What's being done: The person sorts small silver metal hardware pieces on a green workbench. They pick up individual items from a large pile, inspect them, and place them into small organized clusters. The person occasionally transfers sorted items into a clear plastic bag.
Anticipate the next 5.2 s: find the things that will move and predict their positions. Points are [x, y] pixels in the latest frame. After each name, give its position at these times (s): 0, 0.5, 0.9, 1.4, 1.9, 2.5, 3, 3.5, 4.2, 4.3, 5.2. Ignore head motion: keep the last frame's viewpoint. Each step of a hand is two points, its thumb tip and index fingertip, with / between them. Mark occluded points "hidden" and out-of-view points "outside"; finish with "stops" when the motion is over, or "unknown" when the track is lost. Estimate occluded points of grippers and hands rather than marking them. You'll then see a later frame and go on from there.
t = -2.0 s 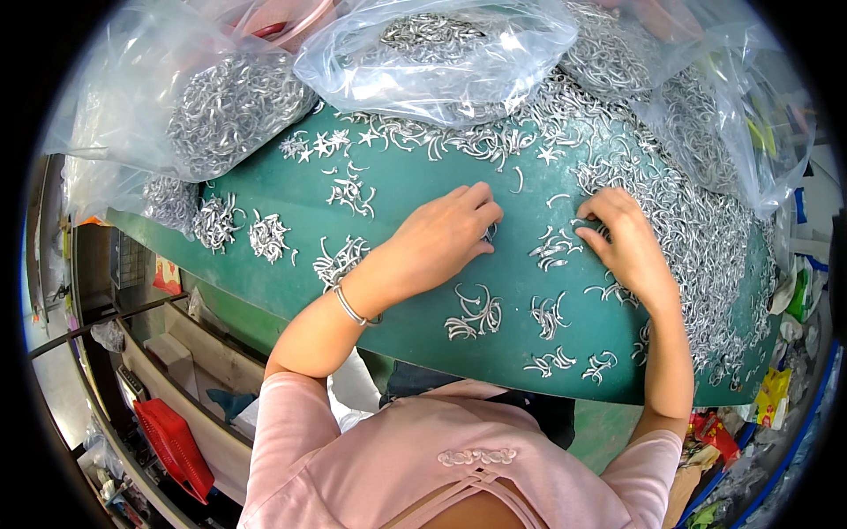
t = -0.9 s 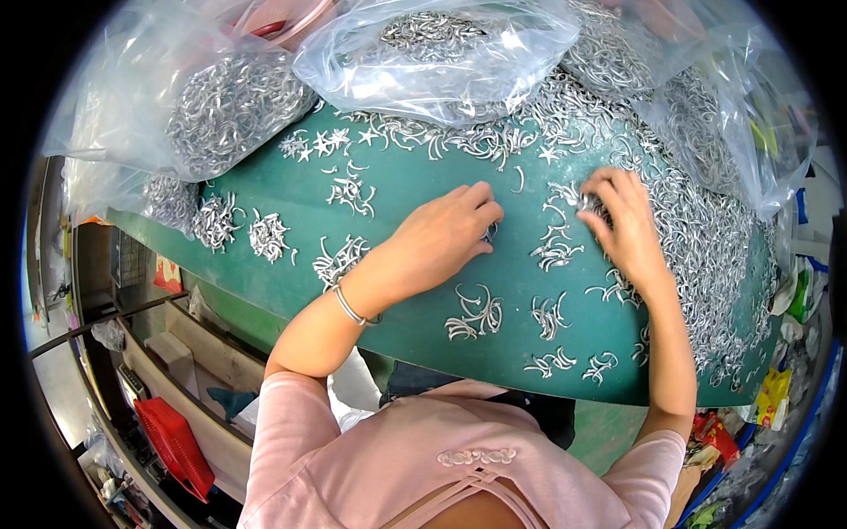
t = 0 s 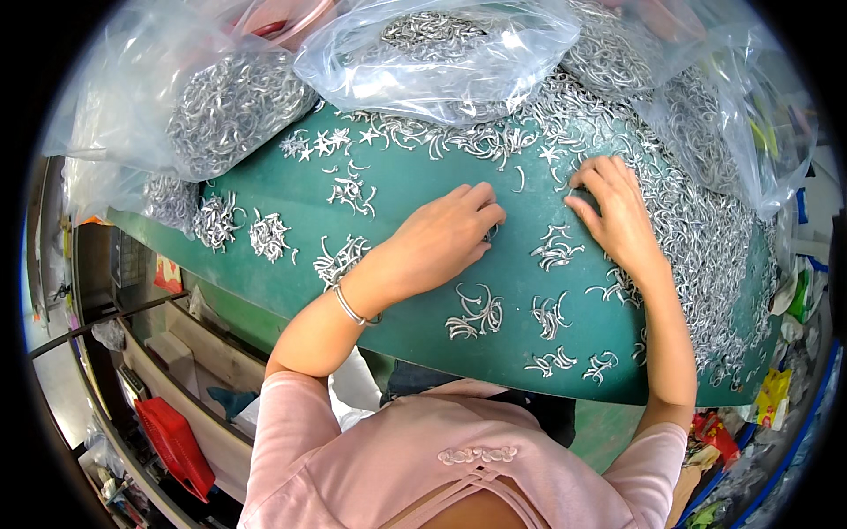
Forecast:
left hand: [481, 247]/[499, 222] [479, 246]/[499, 223] [481, 246]/[500, 223] [480, 245]/[499, 222] [481, 246]/[499, 222] [478, 242]/[499, 205] [492, 245]/[498, 227] [486, 237]/[490, 221] [491, 234]/[497, 209] [491, 234]/[498, 209] [472, 211]/[487, 191]
right hand: [577, 200]/[580, 183] [572, 218]/[576, 213] [564, 189]/[566, 177] [585, 173]/[590, 158] [558, 206]/[568, 198] [537, 198]/[533, 178] [554, 147]/[561, 112] [569, 188]/[572, 169] [547, 160]/[553, 146] [545, 163]/[550, 151] [520, 210]/[519, 201]

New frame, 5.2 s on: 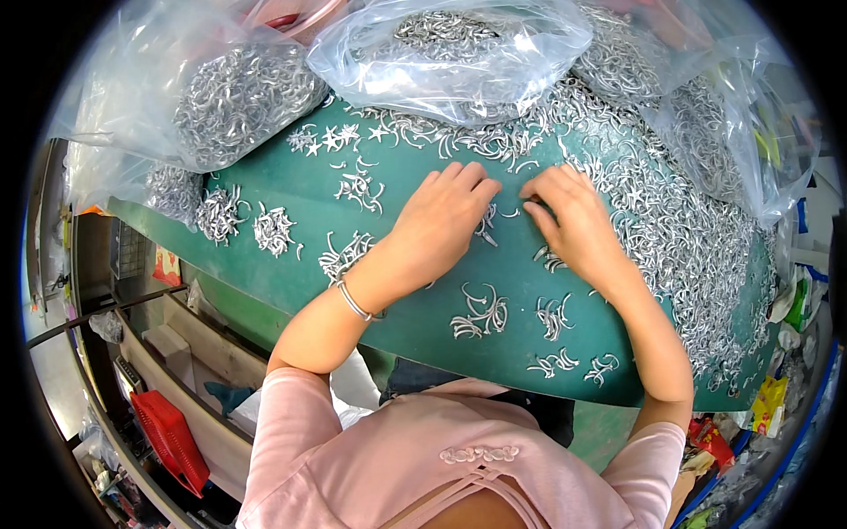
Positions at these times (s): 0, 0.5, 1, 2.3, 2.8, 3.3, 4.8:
left hand: [478, 210]/[494, 192] [494, 238]/[505, 216] [487, 231]/[498, 215] [488, 227]/[499, 208] [488, 227]/[499, 208] unknown
right hand: [526, 211]/[525, 202] [560, 172]/[567, 163] [567, 217]/[569, 209] [573, 256]/[581, 246] [575, 248]/[580, 242] [576, 246]/[586, 241] [617, 200]/[621, 187]

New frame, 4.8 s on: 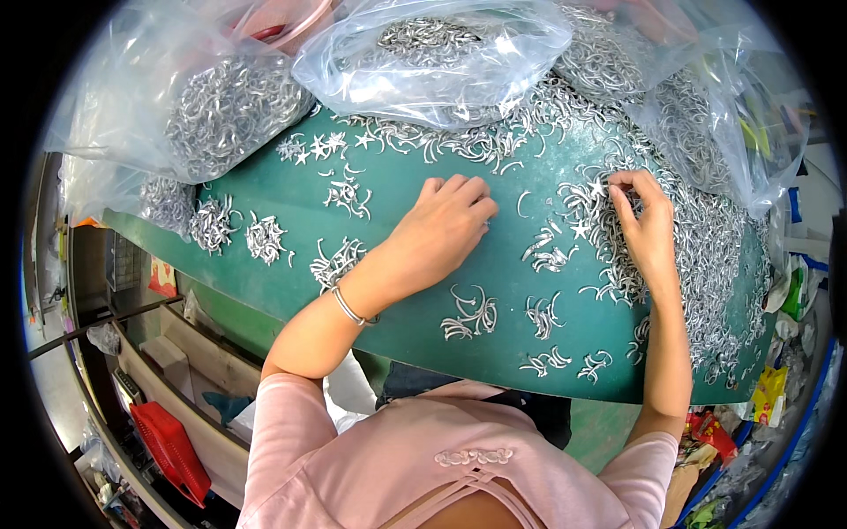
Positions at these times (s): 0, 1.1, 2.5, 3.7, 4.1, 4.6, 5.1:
curved silver metal piece: hidden hidden hidden hidden [571, 161] [506, 221] [503, 237]
left hand: [475, 230]/[485, 219] [475, 229]/[486, 214] [480, 239]/[493, 221] [459, 223]/[468, 210] [455, 219]/[465, 205] [487, 241]/[501, 210] [488, 239]/[495, 230]
right hand: [604, 197]/[608, 184] [590, 190]/[586, 192] [532, 155]/[539, 123] [541, 146]/[548, 129] [577, 172]/[580, 161] [520, 242]/[521, 232] [577, 186]/[584, 152]

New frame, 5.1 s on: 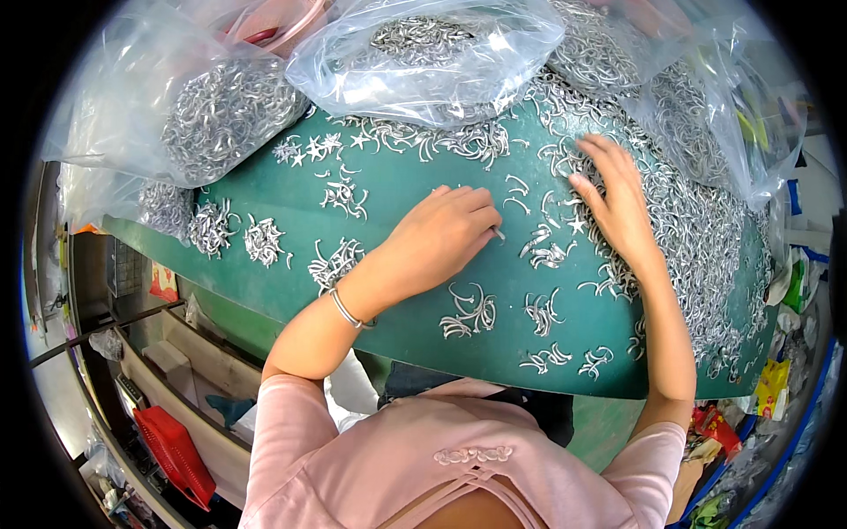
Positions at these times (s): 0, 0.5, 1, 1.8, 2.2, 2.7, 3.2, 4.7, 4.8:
curved silver metal piece: [499, 234] [522, 268] hidden hidden hidden hidden hidden hidden hidden
left hand: [484, 237]/[491, 228] [507, 273]/[514, 265] [522, 300]/[541, 280] [503, 251]/[521, 225] [505, 254]/[521, 228] [526, 257]/[542, 215] [501, 229]/[511, 221] [508, 226]/[518, 219] [508, 227]/[518, 219]
right hand: [572, 182]/[579, 147] [584, 240]/[587, 202] [600, 231]/[612, 192] [579, 214]/[591, 204] [587, 214]/[599, 207] [568, 218]/[576, 215] [573, 180]/[579, 169] [583, 205]/[589, 198] [584, 204]/[590, 197]

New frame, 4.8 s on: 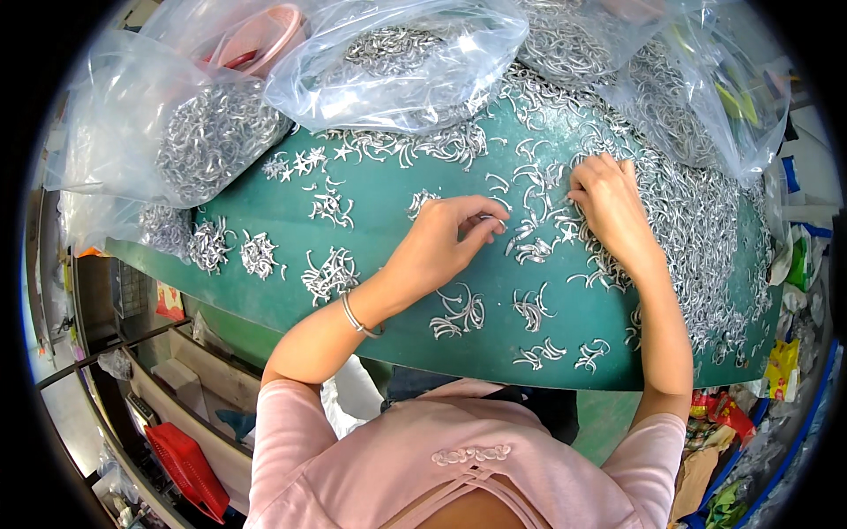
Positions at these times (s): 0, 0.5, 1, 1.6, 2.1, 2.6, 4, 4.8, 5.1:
small bunch of curved silver pieces: [532, 308] [532, 308] [532, 308] [532, 308] [532, 308] [532, 308] [513, 297] hidden hidden
curved silver metal piece: [492, 218] [492, 218] [492, 219] [493, 217] [510, 233] [515, 249] hidden hidden hidden
left hand: [494, 225]/[503, 217] [492, 224]/[502, 216] [492, 224]/[504, 216] [492, 222]/[504, 214] [500, 227]/[513, 225] [509, 240]/[527, 233] [426, 352]/[433, 327] [486, 392]/[504, 380] [490, 383]/[510, 368]
right hand: [571, 197]/[577, 190] [571, 199]/[578, 189] [582, 191]/[584, 184] [585, 194]/[580, 187] [561, 175]/[569, 167] [527, 234]/[539, 225] [508, 310]/[522, 266] [526, 282]/[525, 269] [534, 277]/[536, 265]

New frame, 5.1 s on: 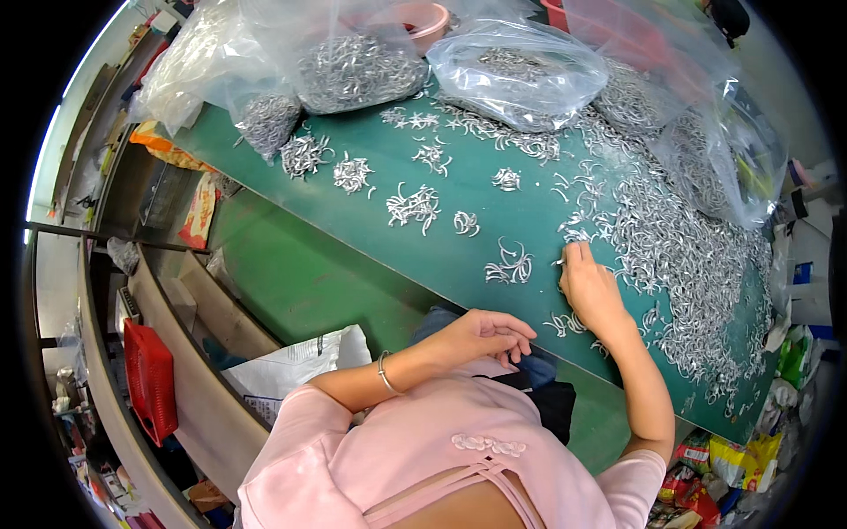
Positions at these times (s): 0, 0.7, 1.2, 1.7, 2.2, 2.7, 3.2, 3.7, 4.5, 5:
small bunch of curved silver pieces: hidden [543, 297] [523, 314] [531, 297] [304, 198] hidden hidden hidden hidden hidden
heap of curved silver pieces: [303, 155] [303, 155] [303, 155] [303, 155] [303, 155] [303, 155] [303, 155] [307, 144] [283, 141] [292, 145]
left hand: [517, 341]/[535, 335] [541, 272]/[558, 279] [529, 292]/[547, 296] [527, 267]/[548, 272] [290, 190]/[305, 181] [347, 153]/[312, 131] [344, 149]/[321, 138] [334, 147]/[321, 136] [306, 134]/[296, 132] [285, 128]/[282, 131]
right hand: [568, 271]/[572, 260] [562, 299]/[567, 271] [561, 284]/[563, 268] [544, 289]/[548, 280] [465, 251]/[459, 241] [405, 213]/[400, 206] [434, 215]/[429, 210] [457, 216]/[453, 210] [478, 224]/[474, 219] [475, 228]/[472, 224]

